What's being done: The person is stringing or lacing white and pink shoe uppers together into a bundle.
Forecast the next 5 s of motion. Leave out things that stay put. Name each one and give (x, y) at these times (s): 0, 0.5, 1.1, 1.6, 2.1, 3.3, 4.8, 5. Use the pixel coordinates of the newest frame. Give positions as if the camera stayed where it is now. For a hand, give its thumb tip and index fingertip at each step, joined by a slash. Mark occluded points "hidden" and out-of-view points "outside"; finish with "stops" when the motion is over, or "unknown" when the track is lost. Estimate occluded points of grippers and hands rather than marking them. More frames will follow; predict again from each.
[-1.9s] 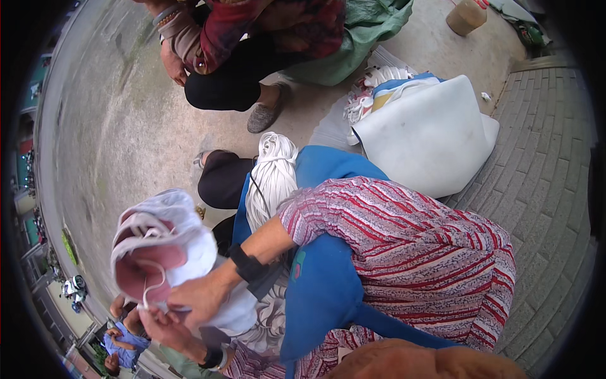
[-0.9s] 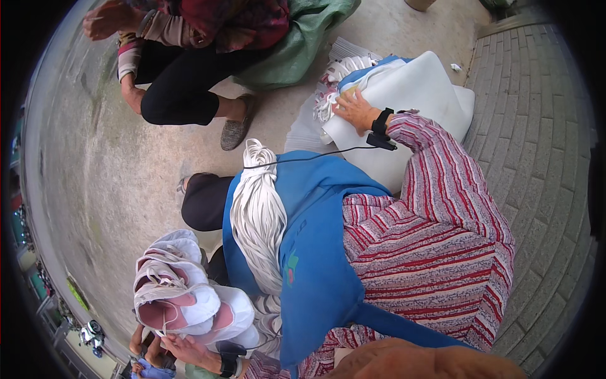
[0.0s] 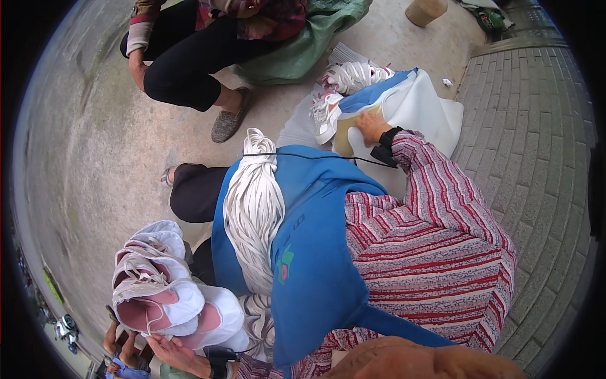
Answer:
tied bundle of white and pink shoe uppers: (169, 289) (168, 293) (170, 290) (172, 299) (171, 297) outside (509, 166) (440, 148)
white and blue cover sheet: (407, 112) (404, 113) (405, 114) (412, 118) (426, 133) (436, 122) stops
left hand: (147, 341)/(153, 334) (149, 341)/(155, 337) (154, 339)/(158, 333) (159, 338)/(164, 336) (156, 337)/(163, 335) (191, 289)/(224, 279) (494, 144)/(483, 126) (437, 170)/(442, 143)
right hand: (364, 140)/(361, 128) (361, 154)/(369, 142) (353, 142)/(354, 134) (370, 135)/(379, 130) (405, 155)/(411, 151) (358, 136)/(362, 138) (338, 99)/(321, 99) (361, 104)/(340, 102)

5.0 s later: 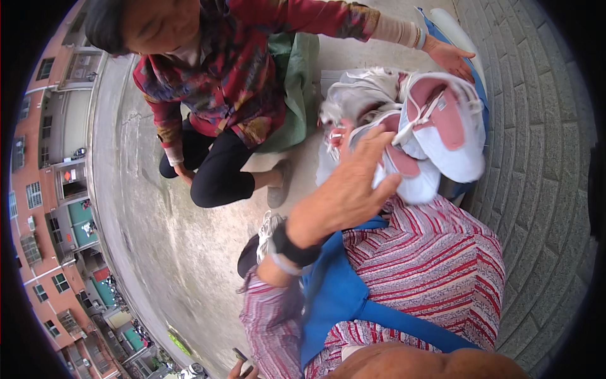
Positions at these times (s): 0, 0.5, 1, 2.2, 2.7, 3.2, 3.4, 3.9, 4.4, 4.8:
tied bundle of white and pink shoe uppers: (417, 128) (438, 109) (423, 103) hidden hidden hidden hidden hidden hidden hidden
ring-shaped bundle of white and pink shoe uppers: hidden hidden hidden (406, 365) (418, 339) (423, 327) (431, 342) (416, 338) (432, 356) outside
left hand: (392, 172)/(386, 136) (227, 266)/(227, 255) (270, 308)/(269, 302) (370, 344)/(365, 351) (428, 329)/(431, 331) (447, 303)/(445, 318) (452, 302)/(452, 313) (419, 339)/(424, 333) (437, 359)/(436, 364) outside
right hand: (353, 116)/(340, 123) (396, 93)/(377, 98) (302, 135)/(294, 148) (281, 268)/(267, 274) (251, 241)/(251, 236) (249, 233)/(250, 228) (248, 233)/(251, 227) (248, 235)/(250, 229) (246, 227)/(248, 222) (255, 233)/(256, 228)

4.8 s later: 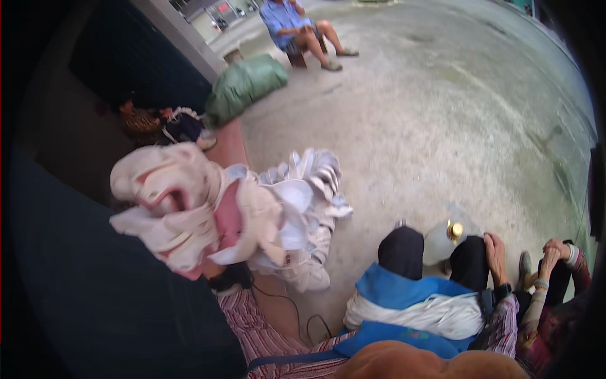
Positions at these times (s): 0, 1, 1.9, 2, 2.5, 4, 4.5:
ring-shaped bundle of white and pink shoe uppers: (208, 208) (418, 169) (421, 168) (413, 178) (409, 185) (405, 192) (405, 192)
white shoelace: hidden hidden hidden hidden hidden (347, 169) (324, 199)
left hand: (224, 207)/(219, 198) (392, 142)/(397, 143) (434, 173)/(421, 170) (434, 201)/(424, 189) (396, 211)/(396, 188) (351, 178)/(346, 180) (313, 176)/(319, 181)
right hand: (492, 239)/(491, 237) (460, 198)/(462, 187) (455, 188)/(448, 186) (461, 194)/(455, 197) (439, 216)/(442, 207) (453, 227)/(451, 223) (453, 227)/(452, 224)

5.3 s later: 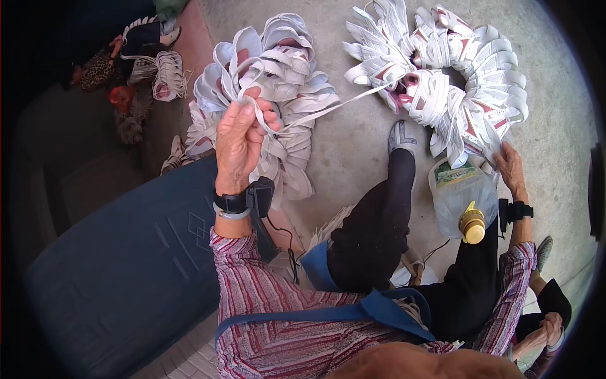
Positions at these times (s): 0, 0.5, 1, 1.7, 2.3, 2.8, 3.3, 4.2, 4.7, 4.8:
white shoelace: (289, 123) (241, 130) (235, 212) (418, 152) (420, 144) (448, 139) (441, 138) (433, 130) (469, 119) (450, 106)
left hand: (241, 106)/(252, 91) (141, 192)/(143, 188) (183, 212)/(183, 208) (430, 156)/(434, 145) (424, 159)/(429, 147) (440, 178)/(443, 165) (441, 155)/(448, 148) (418, 146)/(421, 138) (400, 149)/(404, 136) (390, 138)/(396, 122)
right hand: (497, 153)/(499, 144) (497, 151)/(499, 142) (502, 151)/(507, 141) (439, 174)/(435, 147) (443, 167)/(441, 167) (464, 168)/(454, 159) (462, 169)/(455, 165) (508, 159)/(500, 162) (562, 140)/(555, 128) (555, 136)/(548, 119)

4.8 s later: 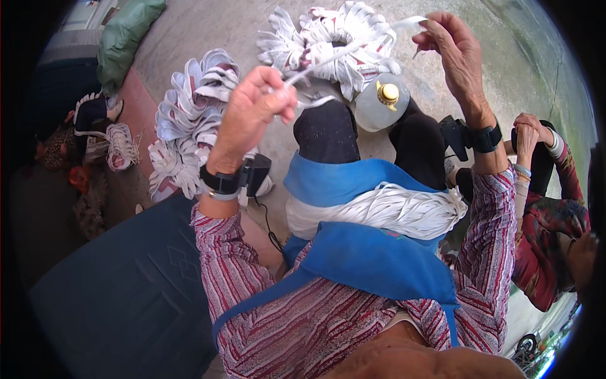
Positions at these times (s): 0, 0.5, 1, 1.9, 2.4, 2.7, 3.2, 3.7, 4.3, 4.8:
ring-shaped bundle of white and pink shoe uppers: (329, 47) (329, 47) (329, 47) (329, 47) (343, 21) (342, 23) (340, 30) (346, 17) (354, 3) (376, 9)
white shoelace: (336, 57) (247, 103) (288, 114) (297, 98) (305, 75) stops
left hand: (282, 93)/(284, 81) (175, 105)/(176, 92) (310, 155)/(309, 137) (295, 115)/(288, 120) (325, 54)/(313, 49) (335, 70)/(321, 53) (320, 100)/(312, 77) (322, 100)/(313, 79) (298, 35)/(312, 47) (301, 13)/(287, 14)
right hand: (436, 25)/(427, 19) (379, 152)/(384, 142) (398, 169)/(397, 161) (454, 99)/(453, 95) (412, 65)/(415, 65) (401, 55)/(414, 52) (388, 44)/(394, 45) (384, 33)/(381, 24) (361, 88)/(336, 52) (358, 92)/(333, 56)

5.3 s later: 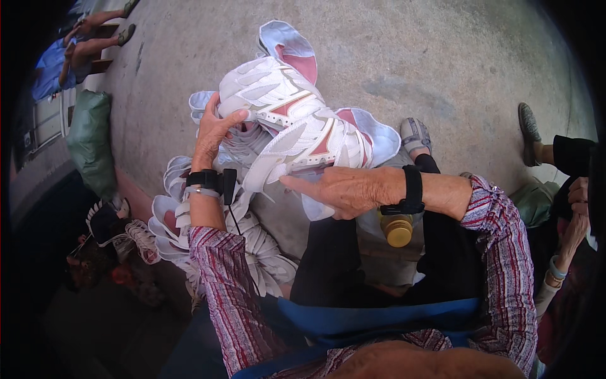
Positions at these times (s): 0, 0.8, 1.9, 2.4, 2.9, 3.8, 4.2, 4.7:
ring-shaped bundle of white and pink shoe uppers: (289, 123) (265, 124) (284, 130) (264, 151) (274, 134) (287, 151) (275, 150) (280, 140)
left hand: (245, 111)/(220, 94) (376, 181)/(369, 172) (320, 92)/(286, 80) (216, 147)/(216, 160) (213, 120)/(213, 129) (316, 154)/(314, 149) (312, 156)/(311, 152) (327, 141)/(322, 126)
right hand: (338, 205)/(288, 173) (377, 83)/(350, 51) (352, 163)/(333, 160) (384, 171)/(362, 165) (399, 131)/(390, 129) (350, 138)/(334, 119) (324, 156)/(321, 144) (320, 124)/(324, 134)

